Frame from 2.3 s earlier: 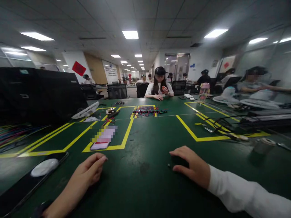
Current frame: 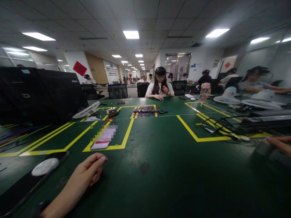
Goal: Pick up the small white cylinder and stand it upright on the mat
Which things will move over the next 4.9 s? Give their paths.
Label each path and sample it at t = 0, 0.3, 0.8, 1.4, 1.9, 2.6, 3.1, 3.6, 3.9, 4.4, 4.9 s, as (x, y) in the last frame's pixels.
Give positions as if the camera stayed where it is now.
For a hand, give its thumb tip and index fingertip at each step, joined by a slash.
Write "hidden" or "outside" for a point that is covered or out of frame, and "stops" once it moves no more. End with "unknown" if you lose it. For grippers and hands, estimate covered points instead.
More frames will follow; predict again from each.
small white-topped cylinder: (264, 147) (264, 147) (264, 147) (221, 143) (163, 165) (163, 165) (163, 165) (163, 165) (163, 165) (235, 143) (268, 149)

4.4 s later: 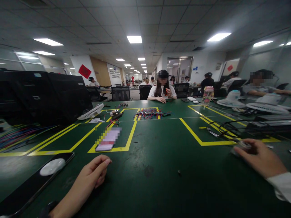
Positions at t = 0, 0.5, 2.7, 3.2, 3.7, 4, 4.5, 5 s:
small white-topped cylinder: (241, 148) (277, 155) (277, 155) (277, 155) (245, 148) (184, 164) (167, 167) (163, 169)
right hand: (229, 146)/(235, 141) (233, 159)/(234, 146) unknown

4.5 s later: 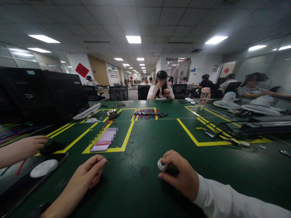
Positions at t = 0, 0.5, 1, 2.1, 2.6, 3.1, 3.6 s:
small white-topped cylinder: (162, 168) (159, 169) (159, 169) (184, 148) (223, 152) (271, 157) (271, 157)
right hand: (162, 175)/(163, 164) (160, 165)/(158, 163) (170, 167)/(169, 167) (181, 153)/(182, 141) unknown

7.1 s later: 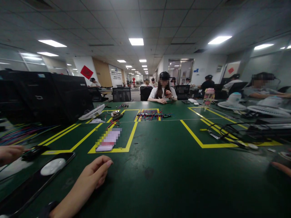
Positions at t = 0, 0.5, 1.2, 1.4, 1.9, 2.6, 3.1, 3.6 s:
small white-topped cylinder: hidden (199, 163) (169, 174) (166, 171) (164, 171) (164, 171) (184, 153) (268, 158)

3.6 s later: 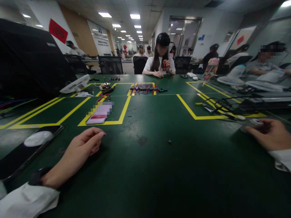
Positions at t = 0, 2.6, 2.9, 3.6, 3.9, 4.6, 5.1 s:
small white-topped cylinder: (251, 127) (257, 126) (257, 126) (257, 126) (237, 121) (161, 134) (161, 134)
right hand: (246, 128)/(257, 124) (254, 121)/(267, 120) unknown

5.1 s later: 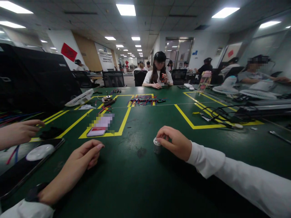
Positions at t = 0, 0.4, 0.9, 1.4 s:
small white-topped cylinder: (157, 145) (157, 145) (157, 145) (181, 131)
small dark metal nut: hidden hidden (175, 141) (169, 149)
right hand: (158, 140)/(157, 140) (168, 136)/(168, 136) (168, 147)/(168, 142) (181, 138)/(183, 125)

